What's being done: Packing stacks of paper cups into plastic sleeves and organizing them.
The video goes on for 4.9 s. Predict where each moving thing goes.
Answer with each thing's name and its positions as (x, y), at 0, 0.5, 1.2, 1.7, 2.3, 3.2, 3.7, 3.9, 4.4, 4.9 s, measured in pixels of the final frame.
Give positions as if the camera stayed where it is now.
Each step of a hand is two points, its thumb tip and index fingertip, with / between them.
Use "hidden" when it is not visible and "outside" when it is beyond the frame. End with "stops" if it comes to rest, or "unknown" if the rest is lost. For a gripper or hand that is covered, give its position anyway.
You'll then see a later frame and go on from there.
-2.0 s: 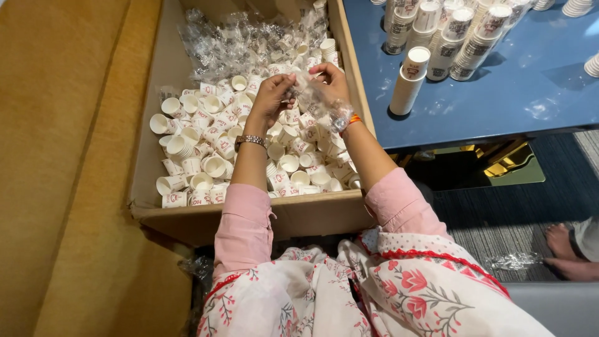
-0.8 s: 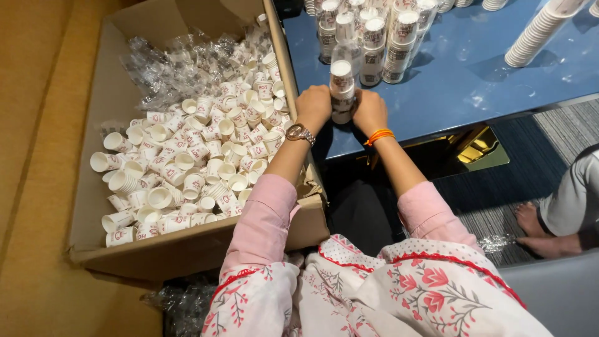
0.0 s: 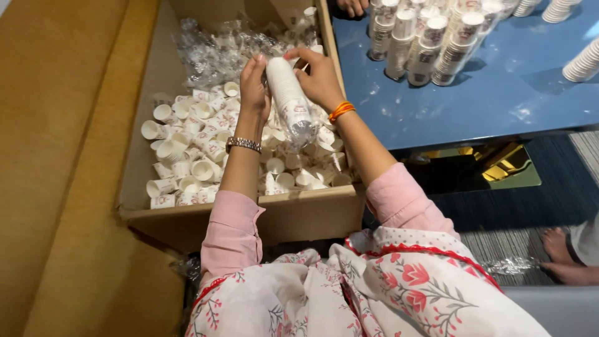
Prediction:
tall stack of paper cups: (289, 96) (282, 137) (293, 126) (290, 120) (271, 117) (277, 119) (288, 80) (371, 53) (397, 72) (392, 65)
clear plastic sleeve: (292, 106) (281, 138) (294, 130) (291, 123) (270, 117) (277, 119) (287, 79) (370, 53) (397, 72) (392, 65)
left hand: (259, 55)/(266, 59) (277, 89)/(280, 94) (288, 102)/(287, 107) (279, 100)/(280, 101) (251, 84)/(255, 89) (257, 84)/(268, 92) (255, 88)/(264, 89) (259, 90)/(267, 93) (268, 96)/(273, 99) (274, 111)/(273, 111)
right hand: (294, 70)/(287, 55) (280, 93)/(280, 91) (290, 93)/(288, 85) (283, 87)/(286, 75) (257, 117)/(264, 97) (278, 86)/(276, 83) (270, 90)/(293, 64) (345, 56)/(376, 49) (381, 103)/(407, 85) (277, 86)/(278, 77)

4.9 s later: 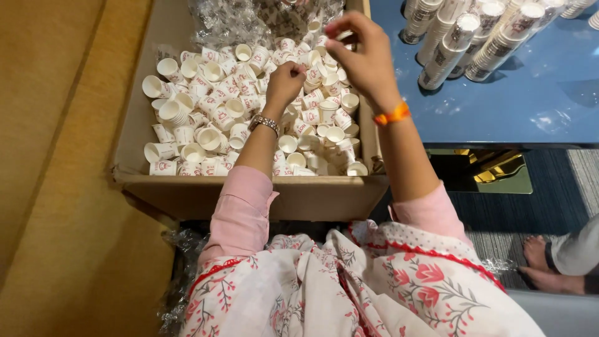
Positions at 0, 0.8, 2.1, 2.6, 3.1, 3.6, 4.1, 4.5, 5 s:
short stack of paper cups: hidden hidden hidden (290, 58) (283, 53) (301, 60) (304, 65) (306, 56) (327, 50)
left hand: (304, 73)/(302, 72) (296, 117)/(290, 111) (279, 61)/(275, 52) (304, 66)/(294, 38) (295, 62)/(278, 40) (317, 67)/(310, 50) (316, 74)/(306, 59) (308, 72)/(292, 43) (311, 89)/(300, 58)
right hand: (327, 42)/(330, 31) (315, 111)/(310, 98) (309, 57)/(304, 44) (304, 61)/(300, 52) (322, 49)/(328, 35) (312, 48)/(314, 41) (316, 55)/(308, 38) (297, 63)/(303, 48) (315, 62)/(329, 44)

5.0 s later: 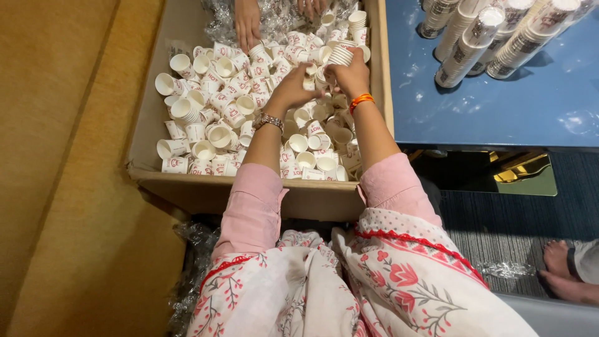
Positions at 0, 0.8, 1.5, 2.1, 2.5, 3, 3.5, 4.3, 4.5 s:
short stack of paper cups: (340, 56) (341, 52) (332, 47) (328, 55) (333, 58) (332, 59) (333, 63) (314, 82) (310, 78)
left hand: (323, 95)/(312, 63) (323, 91)/(312, 74) (325, 95)/(314, 65) (326, 82)/(313, 48) (323, 94)/(320, 73) (300, 131)/(293, 124) (301, 87)/(287, 84) (311, 70)/(314, 71) (306, 67)/(309, 73)
right hand: (327, 68)/(342, 50) (329, 62)/(349, 41) (319, 60)/(334, 35) (317, 65)/(332, 49) (318, 67)/(336, 49) (319, 68)/(336, 50) (324, 74)/(337, 50) (318, 101)/(309, 57) (309, 96)/(307, 59)

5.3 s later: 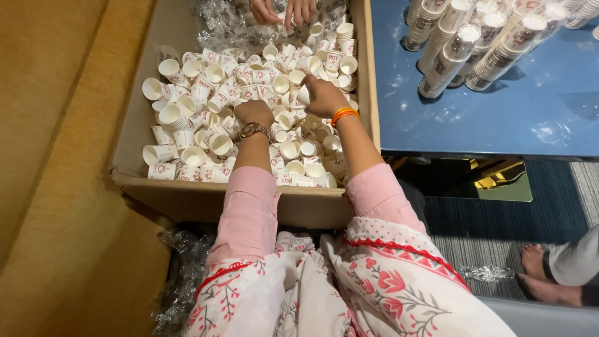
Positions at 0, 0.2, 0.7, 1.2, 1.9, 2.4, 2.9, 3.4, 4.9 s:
short stack of paper cups: (304, 95) (309, 92) (302, 101) (303, 91) (304, 102) (302, 84) (305, 67) (302, 75) (304, 76)
left hand: (265, 112)/(259, 111) (291, 114)/(280, 108) (300, 85)/(299, 95) (306, 96)/(304, 86) (302, 91)/(309, 62) (307, 78)/(291, 66) (307, 68)/(304, 71) (293, 57)/(308, 75) (295, 60)/(301, 78)
right hand: (309, 108)/(303, 83) (315, 104)/(309, 82) (307, 117)/(295, 81) (309, 110)/(294, 78) (303, 119)/(297, 79) (299, 105)/(298, 67) (302, 83)/(307, 47) (292, 88)/(306, 65) (293, 85)/(305, 68)

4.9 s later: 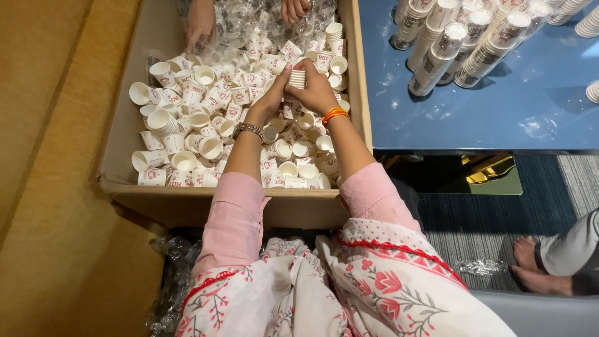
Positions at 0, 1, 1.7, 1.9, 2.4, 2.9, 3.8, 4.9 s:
short stack of paper cups: (297, 80) (293, 108) (314, 61) (305, 68) (311, 70) (307, 77) (306, 79) (300, 94)
left hand: (287, 65)/(294, 82) (294, 87)/(283, 85) (296, 81)/(297, 90) (294, 70)/(295, 79) (291, 81)/(281, 80) (300, 143)/(292, 140) (319, 161)/(311, 154) (289, 83)/(278, 73)
right hand: (285, 89)/(297, 71) (295, 127)/(300, 101) (301, 66)/(323, 44) (297, 69)/(312, 60) (294, 83)/(321, 55) (293, 93)/(316, 61) (294, 96)/(314, 60) (307, 111)/(304, 80)

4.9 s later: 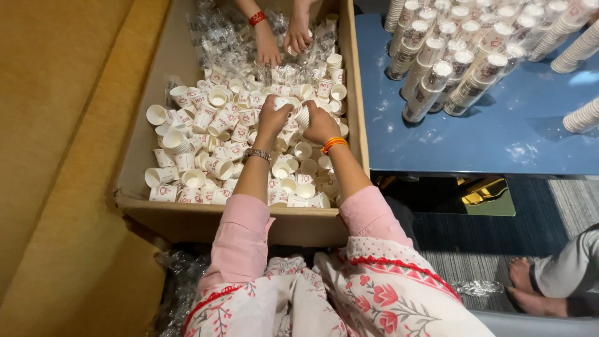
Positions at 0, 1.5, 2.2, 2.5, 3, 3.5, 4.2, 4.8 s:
short stack of paper cups: (301, 116) (294, 137) (293, 131) (298, 132) (295, 130) (296, 141) (294, 138) (297, 131)
left hand: (291, 105)/(281, 96) (282, 134)/(265, 132) (290, 115)/(293, 128) (292, 131)/(288, 135) (279, 158)/(276, 149) (286, 146)/(288, 126) (287, 145)/(287, 123) (297, 141)/(289, 114)
right hand: (308, 131)/(305, 103) (300, 149)/(292, 121) (293, 151)/(291, 112) (304, 148)/(297, 119) (299, 147)/(295, 116) (309, 145)/(294, 126) (300, 150)/(296, 120) (306, 140)/(300, 121)

